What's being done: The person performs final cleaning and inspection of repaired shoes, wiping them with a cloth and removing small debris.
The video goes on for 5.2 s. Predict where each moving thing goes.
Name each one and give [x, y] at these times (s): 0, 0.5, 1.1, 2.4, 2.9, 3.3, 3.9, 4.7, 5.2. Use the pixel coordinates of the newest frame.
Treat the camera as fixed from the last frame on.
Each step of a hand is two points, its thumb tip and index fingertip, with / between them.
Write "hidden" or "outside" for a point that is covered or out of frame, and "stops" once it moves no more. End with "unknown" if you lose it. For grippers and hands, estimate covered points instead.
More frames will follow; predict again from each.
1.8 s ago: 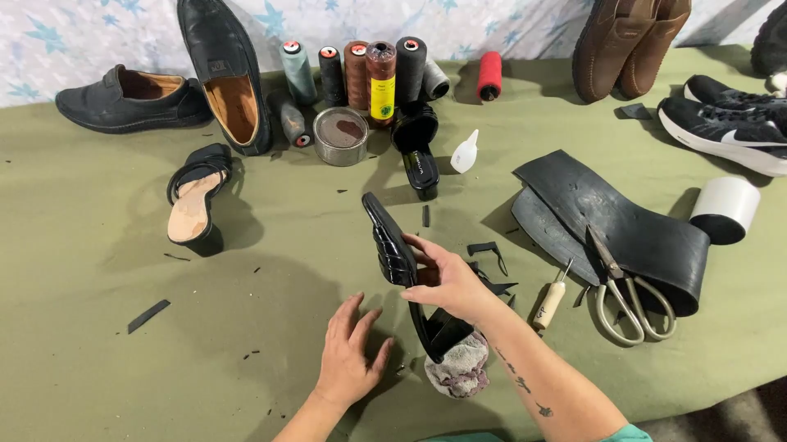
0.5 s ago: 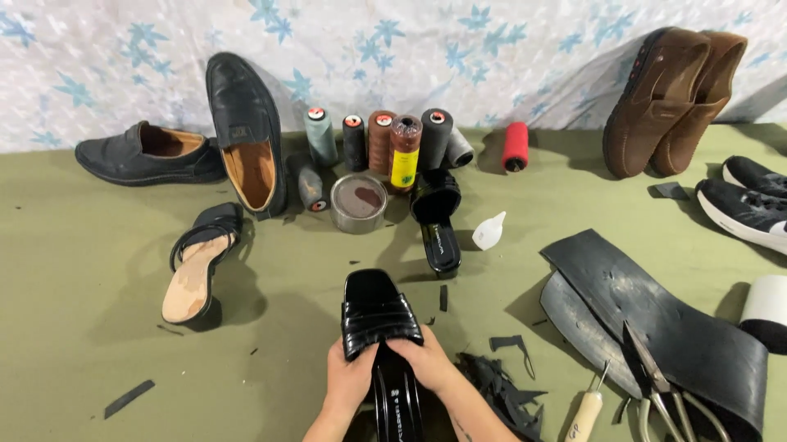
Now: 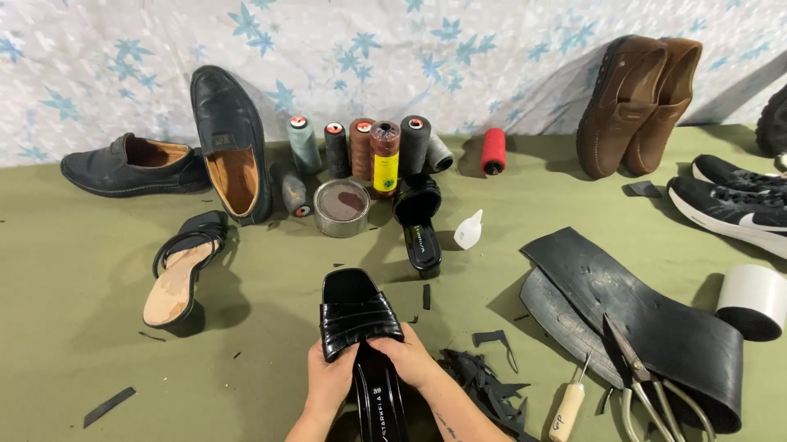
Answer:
left hand: [357, 338]/[359, 340] [358, 334]/[359, 343] [359, 333]/[361, 337] [356, 332]/[359, 343] [357, 333]/[358, 345] [357, 333]/[363, 335] [358, 333]/[363, 335] [358, 332]/[362, 330] [361, 335]/[359, 321]
right hand: [369, 337]/[364, 342] [367, 334]/[363, 338] [366, 335]/[360, 337] [372, 331]/[375, 339] [371, 330]/[382, 340] [371, 331]/[386, 341] [372, 330]/[382, 341] [372, 329]/[369, 329] [369, 329]/[366, 328]

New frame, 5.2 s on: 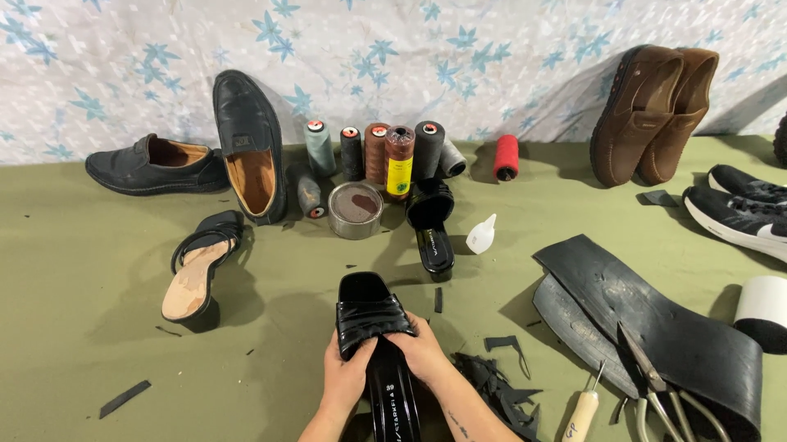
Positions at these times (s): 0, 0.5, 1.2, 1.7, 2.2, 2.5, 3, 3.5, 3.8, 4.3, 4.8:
left hand: [373, 335]/[371, 322] [374, 336]/[371, 328] [340, 338]/[356, 330] [363, 331]/[363, 333] [364, 329]/[369, 326] [365, 331]/[368, 329] [365, 333]/[368, 335] [357, 324]/[362, 337] [357, 326]/[366, 336] [353, 326]/[361, 327] [357, 326]/[361, 329]
right hand: [382, 330]/[379, 328] [383, 332]/[382, 333] [381, 340]/[374, 339] [379, 338]/[378, 342] [381, 340]/[381, 344] [382, 341]/[381, 345] [382, 342]/[385, 346] [378, 342]/[376, 345] [384, 338]/[374, 330] stops

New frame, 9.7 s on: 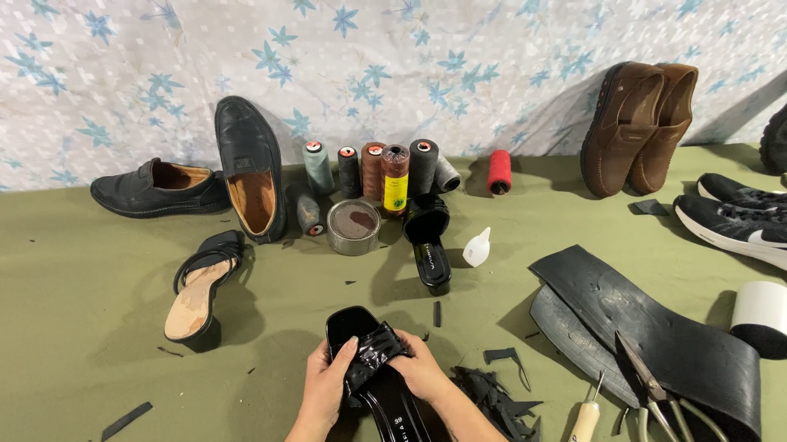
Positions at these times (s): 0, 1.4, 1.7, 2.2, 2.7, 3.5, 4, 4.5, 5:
glossy black heeled slide sandal: [380, 378] [371, 380] [357, 385] [339, 400] [344, 400] [365, 385] [362, 387] [370, 377] [356, 387]
stained gray wiping cloth: hidden outside outside outside outside [355, 421] [380, 407] [441, 417] [374, 402]
left hand: [354, 340]/[360, 338] [352, 340]/[352, 333] [319, 331]/[342, 323] [299, 348]/[322, 339] [308, 353]/[325, 345] [317, 375]/[360, 356] [318, 376]/[361, 350] [315, 367]/[350, 357] [320, 360]/[353, 349]
right hand: [379, 352]/[369, 348] [402, 361]/[401, 340] outside/[450, 406] outside outside outside/[358, 437] outside/[388, 417] [487, 409]/[482, 365] outside/[362, 404]

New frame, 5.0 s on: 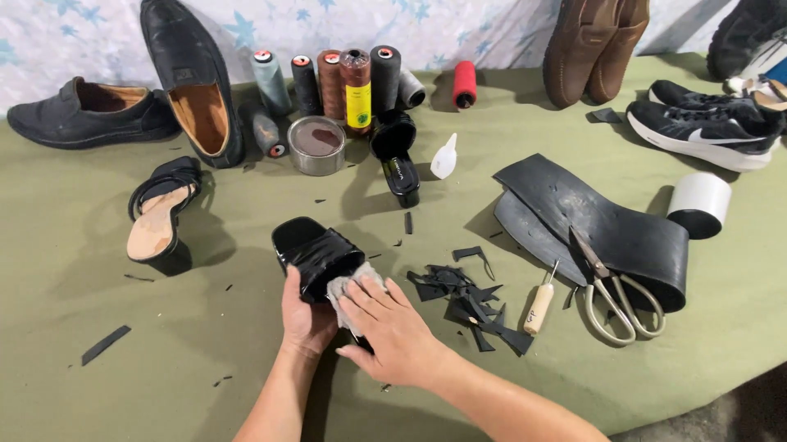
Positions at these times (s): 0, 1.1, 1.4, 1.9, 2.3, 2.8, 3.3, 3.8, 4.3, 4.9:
stained gray wiping cloth: [352, 292] [314, 260] [332, 283] [321, 286] [331, 276] [354, 338] [351, 325] [360, 289] [337, 311] [334, 226]
left hand: [294, 262]/[327, 250] [286, 257]/[322, 241] [276, 265]/[332, 245] [278, 262]/[326, 246] [277, 260]/[321, 246] [281, 262]/[314, 249] [277, 257]/[307, 245] [318, 267]/[322, 255] [318, 265]/[331, 257] [283, 265]/[309, 253]
right hand: [339, 353]/[340, 297] [292, 333]/[297, 260] [319, 368]/[328, 285] [310, 367]/[309, 290] [311, 325]/[310, 282] [377, 371]/[358, 354] [380, 314]/[366, 298] [358, 300]/[368, 286] [344, 332]/[336, 285] [341, 250]/[333, 213]

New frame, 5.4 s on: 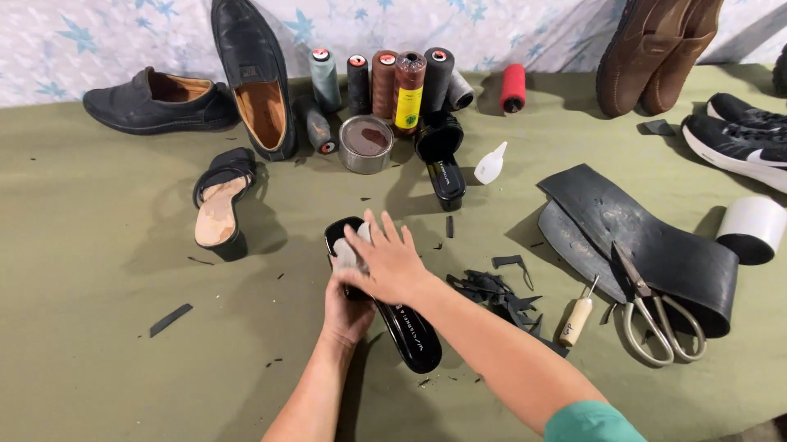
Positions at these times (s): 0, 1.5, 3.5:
glossy black heeled slide sandal: [384, 287] [381, 294] [378, 310]
stained gray wiping cloth: [350, 250] [441, 295] [432, 316]
left hand: [351, 254]/[365, 245] [339, 258]/[366, 249] outside/[753, 309]
right hand: [336, 274]/[346, 229] [430, 308]/[434, 295] [435, 329]/[425, 300]

